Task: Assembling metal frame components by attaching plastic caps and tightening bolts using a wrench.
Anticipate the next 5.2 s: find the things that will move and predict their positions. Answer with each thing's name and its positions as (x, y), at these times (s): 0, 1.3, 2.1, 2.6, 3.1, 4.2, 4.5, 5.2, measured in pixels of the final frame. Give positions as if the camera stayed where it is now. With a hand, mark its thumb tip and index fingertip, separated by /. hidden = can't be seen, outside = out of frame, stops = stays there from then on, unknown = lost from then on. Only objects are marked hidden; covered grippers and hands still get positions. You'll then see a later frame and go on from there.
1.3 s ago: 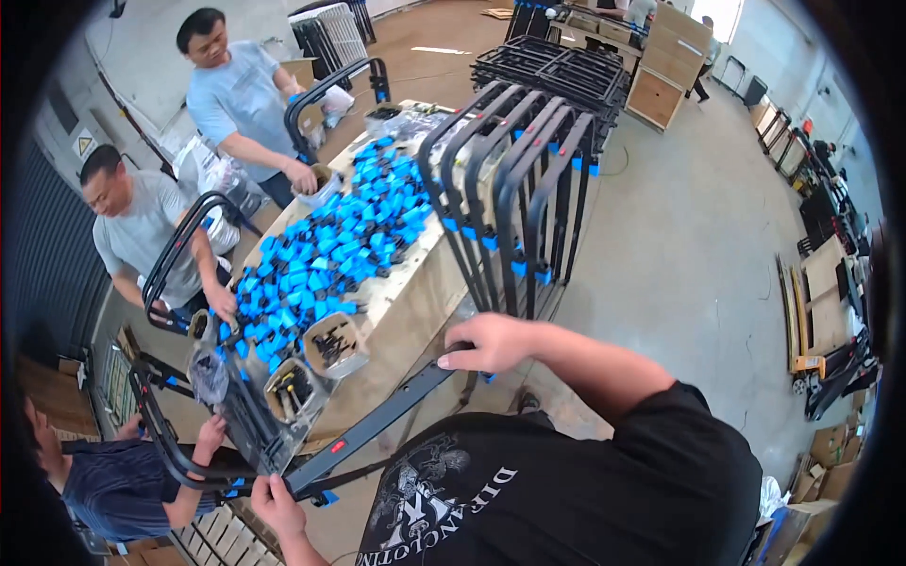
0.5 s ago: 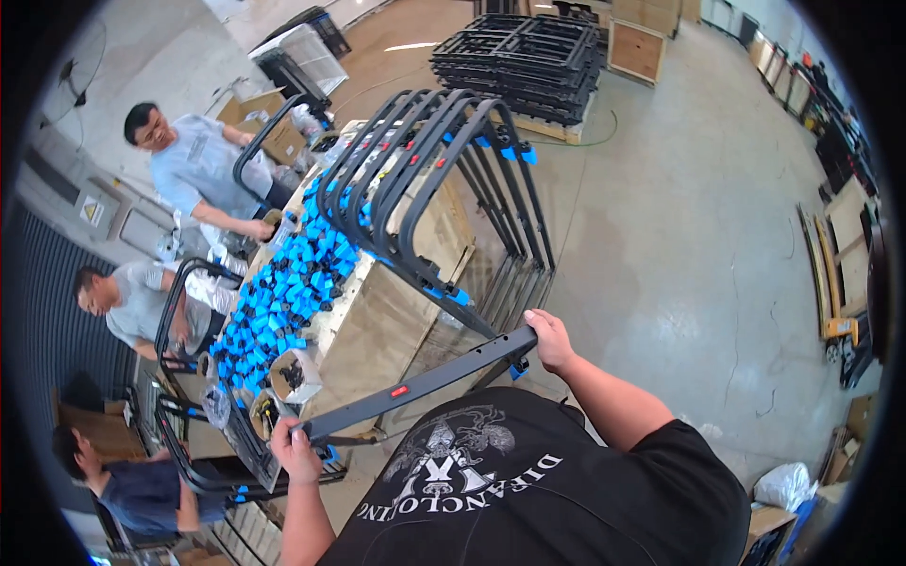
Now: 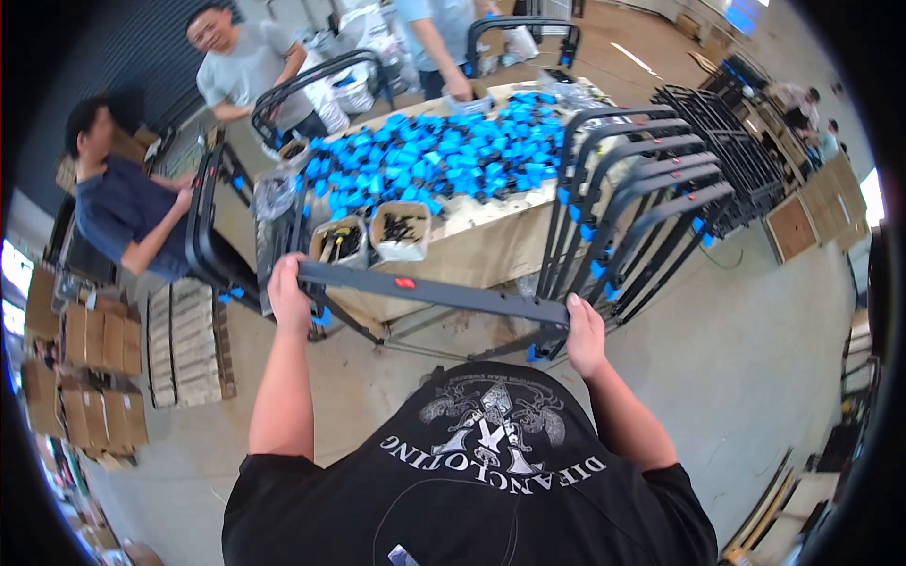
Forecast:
black U-shaped metal frame: (432, 293) (336, 207) stops
black U-shaped metal frame: (207, 212) (207, 212) (207, 212) (207, 212) (207, 212) (182, 212) (170, 254) (248, 326)
left hand: (288, 262)/(305, 263) (370, 450)/(371, 446) (341, 471)/(344, 472) (285, 499)/(291, 501) (208, 472)/(212, 469) (196, 426)/(199, 424) (208, 428)/(210, 432) (195, 379)/(196, 372)
right hand: (571, 300)/(559, 312) (640, 429)/(636, 430) (475, 344)/(477, 341) (336, 367)/(344, 369) (173, 383)/(177, 383) (207, 237)/(222, 241) (198, 301)/(216, 303) (281, 390)/(289, 376)

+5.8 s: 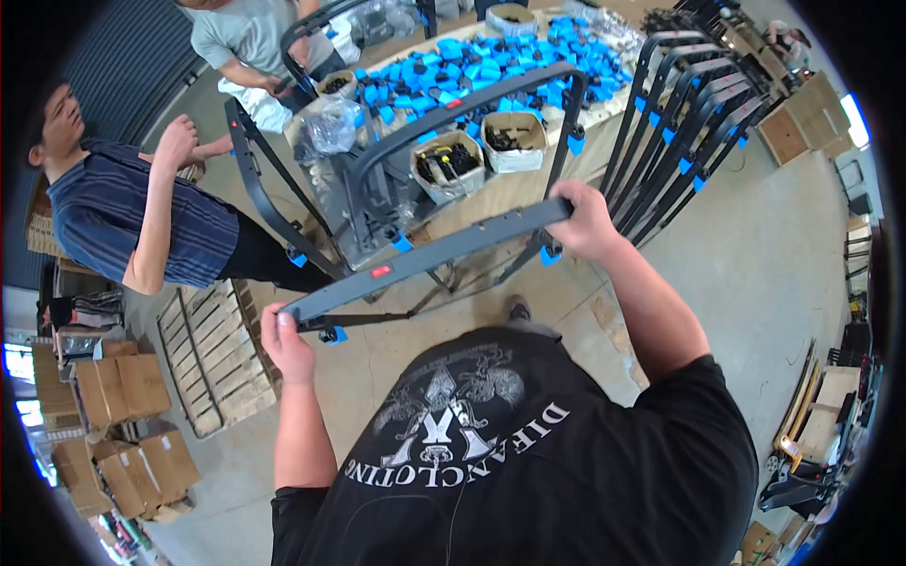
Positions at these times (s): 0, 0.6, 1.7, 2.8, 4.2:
black U-shaped metal frame: (422, 259) (499, 164) (505, 138) (473, 143) (473, 143)
yellow and black T-handle wrench: (446, 163) (446, 163) hidden (529, 199) (379, 284)
silver ratchet wrench: hidden hidden hidden (565, 202) (577, 269)
left hand: (288, 314)/(292, 312) (363, 216)/(377, 228) (430, 139)/(395, 125) (522, 208)/(509, 188) (378, 269)/(371, 276)
right hand: (550, 217)/(558, 205) (595, 125)/(597, 115) (445, 180)/(452, 165) (565, 220)/(557, 208) (571, 278)/(579, 276)

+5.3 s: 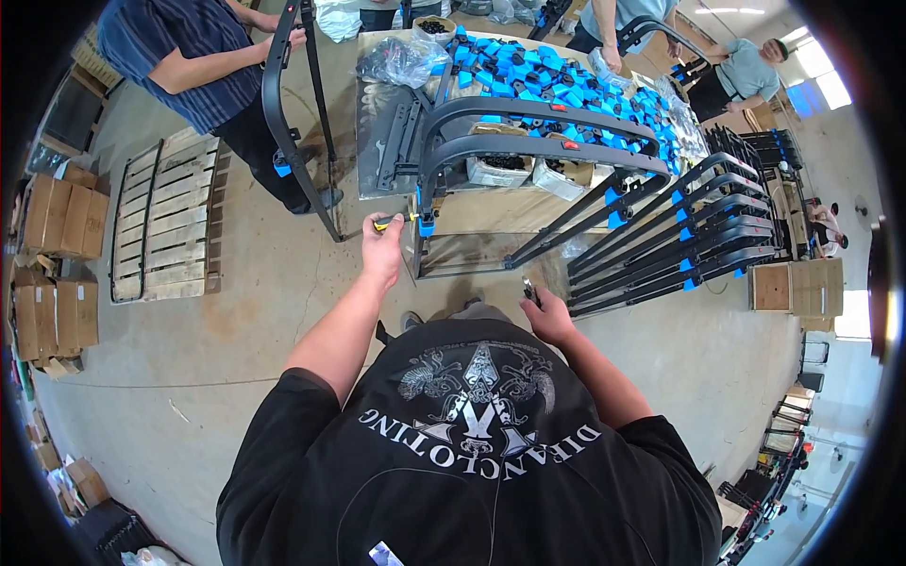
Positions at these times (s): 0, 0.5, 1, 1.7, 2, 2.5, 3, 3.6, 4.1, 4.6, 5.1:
silver ratchet wrench: (531, 293) (444, 232) (436, 259) (432, 255) (447, 238) (444, 264) (448, 261) (440, 259) (437, 261) (423, 265) (423, 263)
left hand: (399, 217)/(389, 217) (397, 214)/(387, 212) (403, 212)/(394, 216) (398, 217)/(385, 220) (417, 214)/(402, 219) (417, 212)/(401, 218) (414, 213)/(398, 220) (412, 216)/(395, 220) (409, 214)/(397, 217) (398, 215)/(387, 220) (393, 214)/(382, 217)
right hand: (523, 301)/(532, 302) (443, 245)/(450, 236) (425, 247)/(425, 252) (418, 254)/(423, 259) (436, 246)/(438, 249) (435, 237)/(432, 241) (435, 249)/(435, 254) (433, 247)/(439, 248) (429, 249)/(431, 254) (415, 257)/(420, 260) (409, 266)/(421, 258)

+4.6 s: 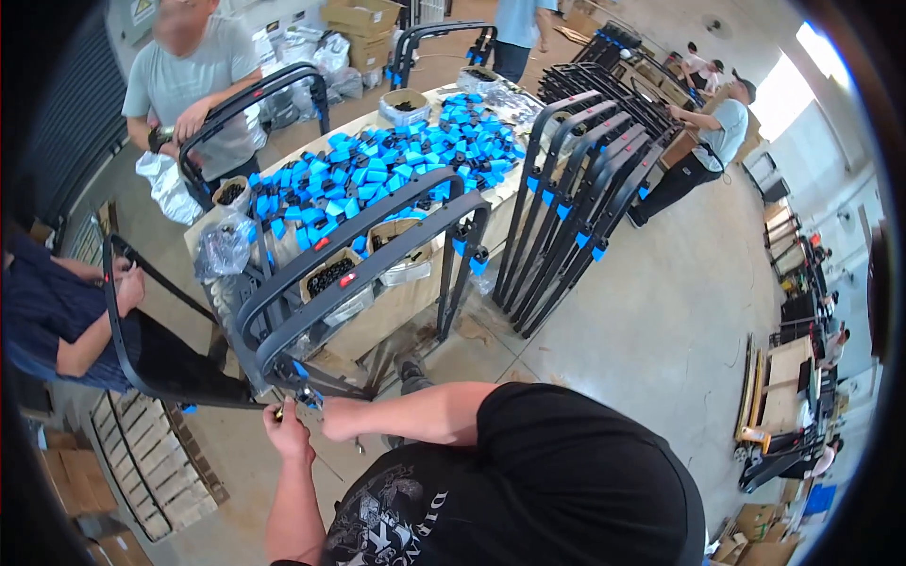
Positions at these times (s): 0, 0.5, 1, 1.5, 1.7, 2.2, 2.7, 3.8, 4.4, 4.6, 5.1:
yellow and black T-handle wrench: (280, 415) (279, 414) (289, 412) (290, 413) (290, 413) (287, 411) (271, 420) (492, 277) (486, 244) stops
silver ratchet wrench: (337, 422) (336, 421) (339, 405) (334, 410) (335, 412) (382, 363) (447, 327) (447, 290) (473, 295) (477, 288) (482, 279)
left hand: (289, 398)/(285, 407) (284, 400)/(279, 406) (313, 423)/(315, 426) (313, 423)/(313, 426) (308, 410)/(306, 411) (302, 401)/(295, 402) (277, 415)/(278, 418) (463, 288)/(459, 289) (476, 267)/(464, 268) (478, 264)/(477, 268) (480, 263)/(480, 265)
right hand: (326, 421)/(333, 417) (324, 433)/(333, 415) (342, 422)/(344, 402) (334, 429)/(345, 416) (337, 428)/(342, 417) (384, 383)/(384, 382) (453, 344)/(453, 345) (487, 283)/(478, 284) (488, 233)/(481, 240) (486, 234)/(478, 242) (488, 235)/(486, 245)

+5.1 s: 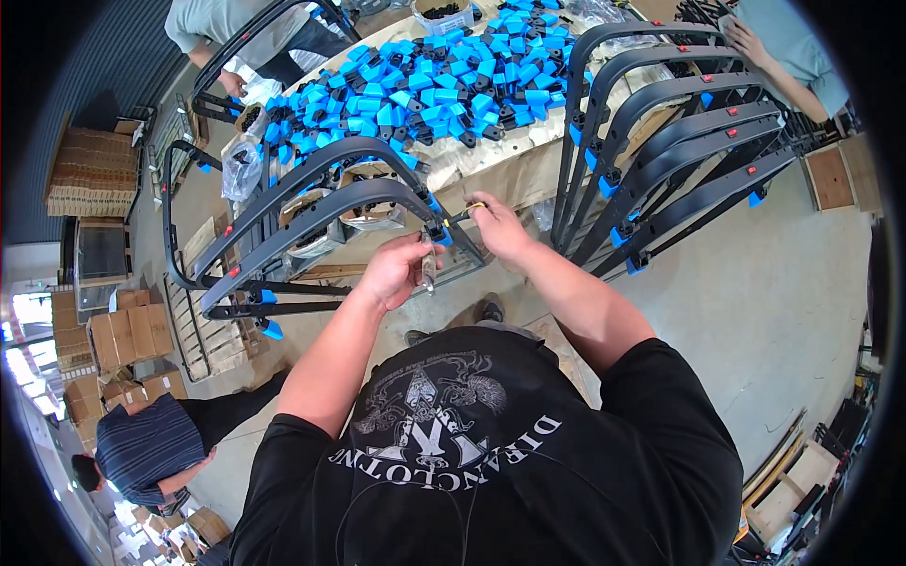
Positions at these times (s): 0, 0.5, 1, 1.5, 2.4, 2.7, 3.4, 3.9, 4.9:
yellow and black T-handle wrench: (473, 212) (473, 214) (468, 214) (476, 210) (470, 210) (468, 208) (467, 210) (465, 210) (298, 225)
silver ratchet wrench: (428, 266) (416, 251) (440, 269) (433, 239) (450, 280) (454, 281) (451, 264) (373, 265) hidden
left hand: (428, 246)/(436, 245) (431, 245)/(441, 250) (446, 267)/(442, 259) (450, 248)/(458, 254) (451, 258)/(448, 262) (448, 257)/(442, 261) (459, 258)/(439, 251) (387, 271)/(386, 264) (325, 353)/(326, 347)
right hand: (472, 202)/(476, 211) (470, 199)/(476, 217) (466, 205)/(469, 216) (462, 206)/(478, 215) (457, 208)/(475, 213) (455, 207)/(474, 211) (470, 254)/(481, 255) (467, 225)/(479, 191) (322, 248)/(333, 237)

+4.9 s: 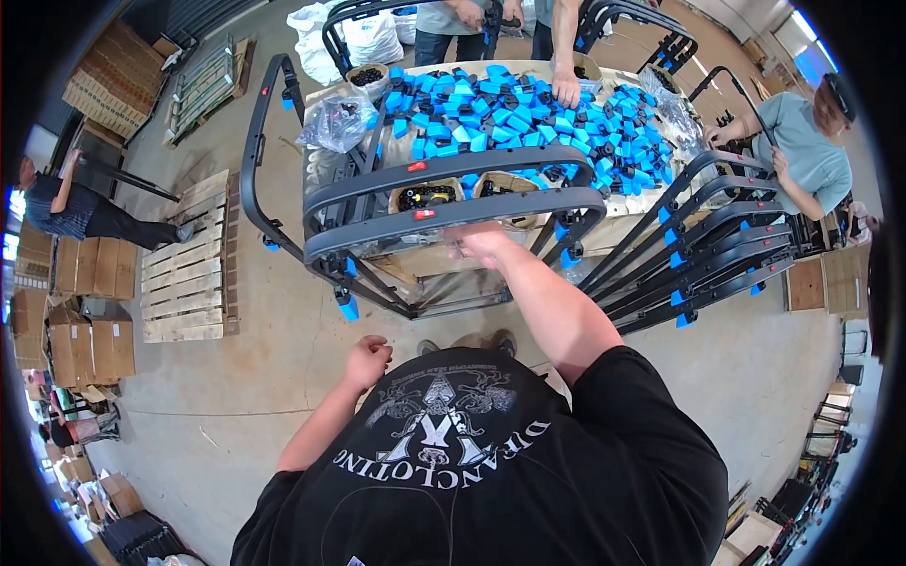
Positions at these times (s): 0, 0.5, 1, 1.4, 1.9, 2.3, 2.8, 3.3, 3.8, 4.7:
black U-shaped metal frame: (450, 215) (451, 217) (459, 225) (460, 232) (456, 241) (450, 235) (451, 226) (452, 222) (454, 215) (443, 214)
yellow and black T-handle wrench: (418, 200) (418, 200) (418, 200) (418, 200) (418, 200) (418, 200) (418, 200) (418, 200) (425, 198) (322, 317)
left hand: (390, 349)/(386, 342) (358, 296)/(347, 295) (349, 301)/(345, 303) (353, 309)/(348, 311) (352, 309)/(347, 309) (351, 309)/(346, 309) (358, 312)/(352, 320) (357, 294)/(335, 287) (359, 306)/(353, 319) (325, 319)/(317, 314)
right hand: (444, 235)/(449, 229) (557, 276)/(577, 272) (557, 273)/(573, 274) (559, 258)/(572, 274) (554, 270)/(571, 267) (549, 273)/(555, 260) (552, 266)/(558, 254) (454, 261)/(475, 245) (429, 222)/(434, 220) (416, 301)/(419, 289)

